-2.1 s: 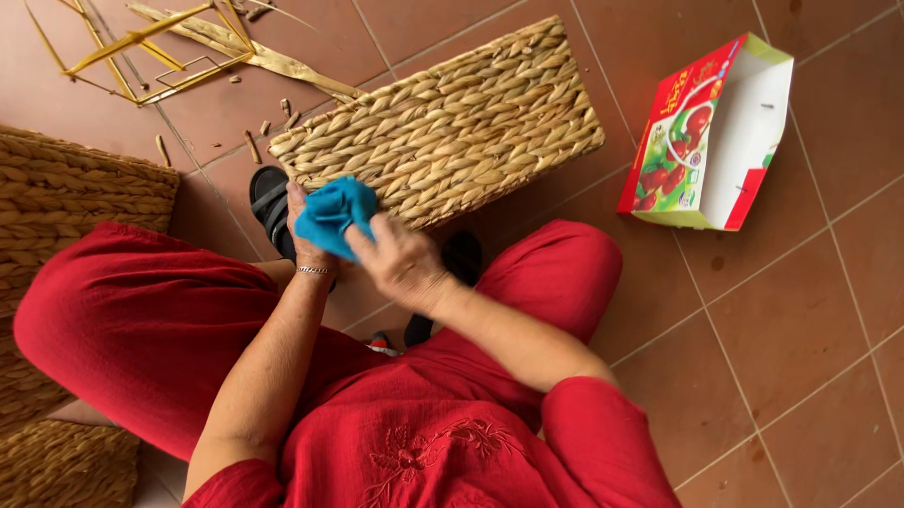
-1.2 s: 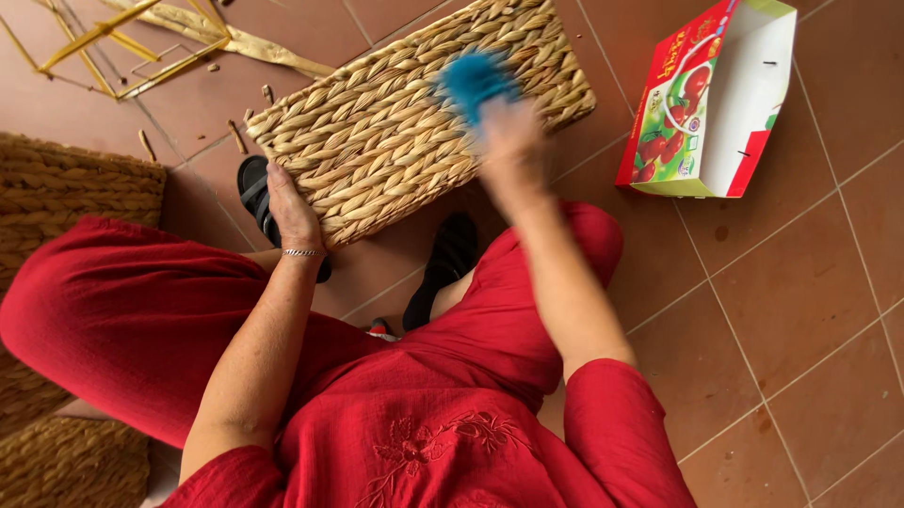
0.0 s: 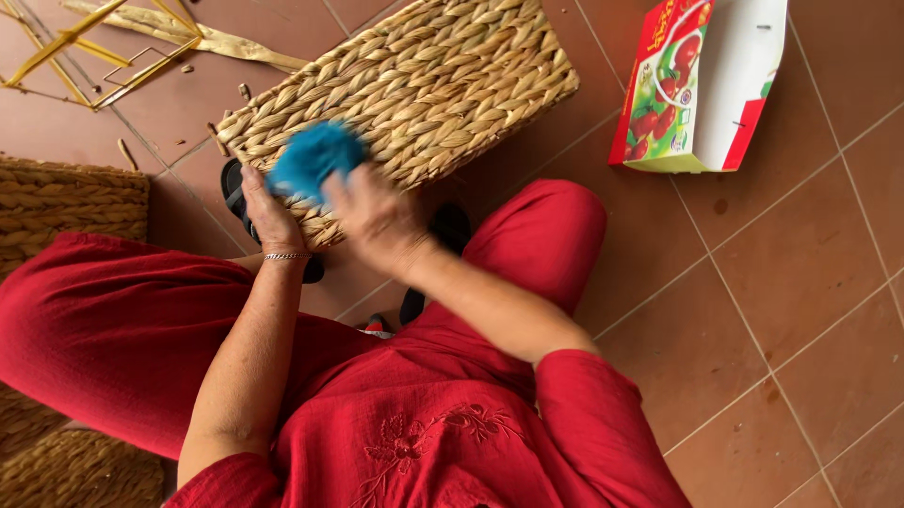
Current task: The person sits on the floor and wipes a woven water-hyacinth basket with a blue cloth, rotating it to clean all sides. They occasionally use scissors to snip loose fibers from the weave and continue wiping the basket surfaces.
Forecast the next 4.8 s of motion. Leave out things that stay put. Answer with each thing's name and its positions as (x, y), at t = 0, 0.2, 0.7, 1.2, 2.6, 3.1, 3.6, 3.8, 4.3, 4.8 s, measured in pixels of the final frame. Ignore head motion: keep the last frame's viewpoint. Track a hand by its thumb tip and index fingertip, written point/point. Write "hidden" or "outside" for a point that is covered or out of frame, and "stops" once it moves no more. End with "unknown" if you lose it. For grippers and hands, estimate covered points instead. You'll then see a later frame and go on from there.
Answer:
woven water-hyacinth basket: (398, 110) (395, 113) (402, 99) (401, 100) (391, 72) stops
blue cloth: (318, 161) (348, 133) (333, 92) (411, 56) (286, 62) (298, 53) stops
dark metal scissors: hidden hidden hidden hidden hidden (560, 319) (564, 293) (563, 296) (592, 255) (567, 98)
left hand: (241, 166)/(268, 150) (242, 168)/(269, 152) (248, 165)/(259, 146) (246, 164)/(261, 146) (256, 4)/outside (389, 42)/(395, 23) (501, 59)/(493, 55) (494, 53)/(491, 52) (495, 63)/(497, 53) (481, 58)/(490, 42)
right hand: (351, 190)/(349, 174) (385, 162)/(378, 149) (366, 128)/(355, 108) (407, 109)/(413, 80) (526, 171)/(533, 158) (576, 245)/(592, 244) (541, 283)/(563, 285) (539, 285)/(561, 288) (582, 248)/(608, 233) (551, 128)/(568, 76)

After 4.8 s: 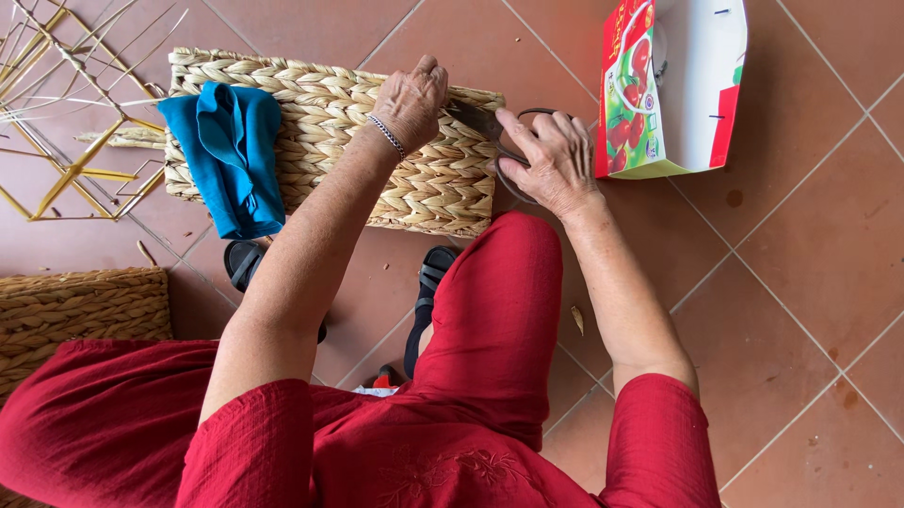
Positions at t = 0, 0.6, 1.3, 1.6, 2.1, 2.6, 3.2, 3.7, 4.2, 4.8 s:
dark metal scissors: (499, 134) (492, 133) (489, 115) (474, 115) (467, 112) (459, 107) (554, 158) (590, 218) (451, 200) (422, 197)
left hand: (427, 105)/(433, 88) (437, 84)/(441, 73) (424, 83)/(425, 84) (409, 89)/(424, 71) (387, 92)/(392, 96) (378, 209)/(377, 206) (367, 225)/(366, 218) (377, 182)/(373, 179) (376, 178)/(371, 171) (386, 170)/(374, 165)
right hand: (501, 161)/(500, 111) (497, 157)/(494, 106) (485, 160)/(499, 93) (478, 156)/(479, 94) (470, 146)/(468, 84) (466, 143)/(468, 78) (543, 163)/(555, 160) (573, 203)/(590, 194) (464, 222)/(459, 171) (441, 218)/(421, 171)

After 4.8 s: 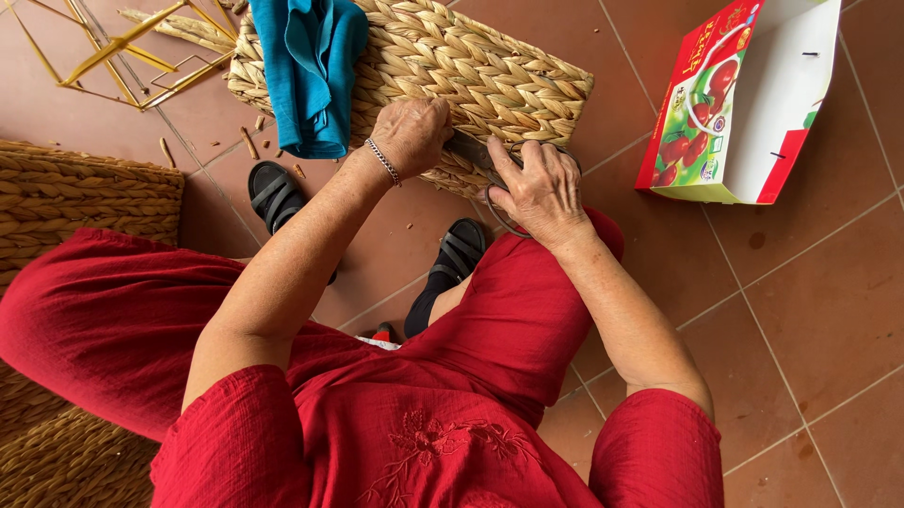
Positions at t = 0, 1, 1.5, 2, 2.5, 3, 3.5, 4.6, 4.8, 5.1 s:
woven water-hyacinth basket: (412, 85) (412, 85) (412, 85) (412, 85) (401, 89) (399, 76) (403, 86) (411, 85) (408, 118) (397, 122)
blue cloth: (309, 73) (333, 23) (479, 75) (524, 101) (227, 31) (537, 118) (481, 105) (237, 79) (236, 70) (248, 71)
dark metal scissors: (489, 167) (635, 222) hidden hidden hidden hidden hidden hidden hidden hidden
left hand: (448, 131)/(437, 124) (363, 100)/(341, 43) (433, 115)/(453, 90) (488, 152)/(501, 130) (263, 67)/(231, 30) (484, 158)/(504, 134) (454, 159)/(469, 132) (203, 23)/(213, 18) (200, 8)/(205, 21) (232, 26)/(221, 21)
right hand: (493, 193)/(491, 140) (625, 207)/(632, 208) (555, 254)/(562, 254) (615, 143)/(630, 122) (565, 155)/(574, 149) (579, 149)/(559, 140) (579, 148)/(562, 139) (582, 155)/(561, 144) (591, 152)/(580, 126) (539, 146)/(549, 124)

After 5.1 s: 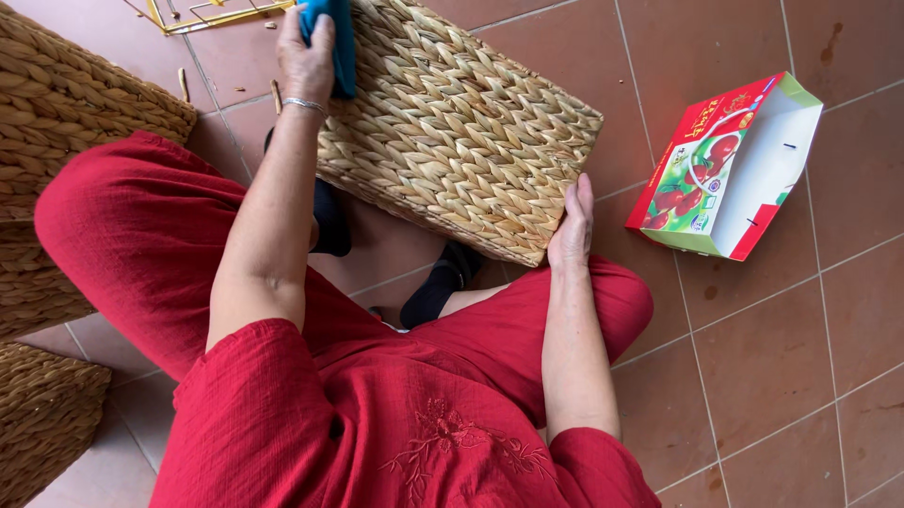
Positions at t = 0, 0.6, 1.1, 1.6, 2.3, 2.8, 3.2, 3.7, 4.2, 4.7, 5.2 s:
woven water-hyacinth basket: (455, 124) (443, 131) (446, 135) (448, 140) (443, 138) (442, 140) (443, 136) (446, 143) (457, 145) (445, 134) (451, 138)
blue cloth: (331, 40) (530, 161) (387, 79) (400, 105) (515, 154) (423, 54) (538, 127) (476, 155) (287, 87) (530, 207) (274, 106)
left hand: outside (507, 190)/(511, 183) (398, 117)/(404, 100) (380, 149)/(394, 125) (484, 184)/(500, 168) (447, 73)/(441, 68) (515, 141)/(516, 136) (469, 207)/(482, 187) (321, 133)/(310, 111) (500, 237)/(514, 223) (273, 94)/(259, 85)
right hand: (575, 177)/(580, 159) (618, 189)/(580, 166) (607, 183)/(572, 166) (612, 182)/(577, 165) (610, 197)/(568, 179) (601, 197)/(569, 176) (606, 200)/(571, 182) (600, 191)/(565, 169) (602, 184)/(563, 159) (604, 178)/(563, 160) (542, 198)/(542, 190)

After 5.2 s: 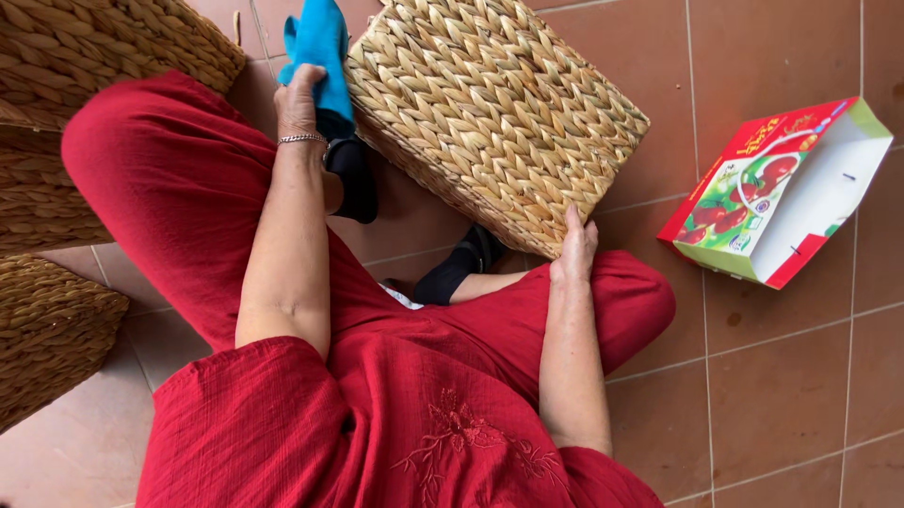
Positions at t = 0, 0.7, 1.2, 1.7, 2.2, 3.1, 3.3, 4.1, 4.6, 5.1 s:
woven water-hyacinth basket: (494, 119) (521, 116) (518, 99) (517, 103) (525, 100) (528, 101) (531, 109) (530, 100) (524, 89) (539, 87)
blue cloth: (321, 59) outside (609, 93) outside (642, 155) (590, 122) (364, 12) outside (621, 194) outside
left hand: (322, 46)/(308, 37) outside (575, 149)/(601, 117) (383, 29)/outside (594, 196)/(624, 168) (538, 157)/(569, 132) (391, 44)/(384, 1) (415, 40)/(420, 4) (578, 207)/(602, 195) outside
right hand: (578, 195)/(579, 187) (653, 186)/(672, 165) (678, 173)/(653, 161) (671, 180)/(642, 166) (681, 167)/(650, 150) (678, 165)/(653, 158) (675, 169)/(658, 164) (680, 169)/(658, 161) (688, 168)/(646, 161) (697, 169)/(665, 142)

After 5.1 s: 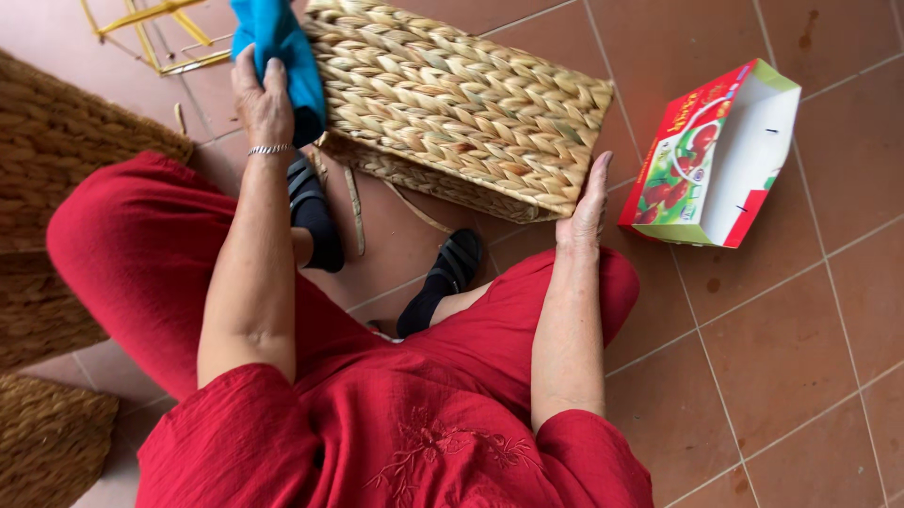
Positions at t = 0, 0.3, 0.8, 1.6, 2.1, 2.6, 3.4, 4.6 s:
woven water-hyacinth basket: (455, 110) (490, 98) (414, 76) (360, 76) (362, 79) (352, 73) (361, 68) (370, 57)
blue cloth: (280, 59) (300, 98) (223, 32) outside outside (478, 46) (513, 115) (404, 30)
left hand: (272, 42)/(249, 22) (287, 84)/(285, 70) (222, 60)/(210, 33) (417, 67)/(411, 56) (218, 19)/(194, 4) (469, 116)/(468, 99) (316, 103)/(310, 77) (226, 53)/(238, 30)
right hand: (613, 150)/(585, 133) (560, 159)/(623, 102) (346, 191)/(347, 129) (503, 113)/(500, 81) (474, 121)/(493, 80) (482, 139)/(487, 105) (528, 139)/(514, 107) (438, 98)/(409, 27)

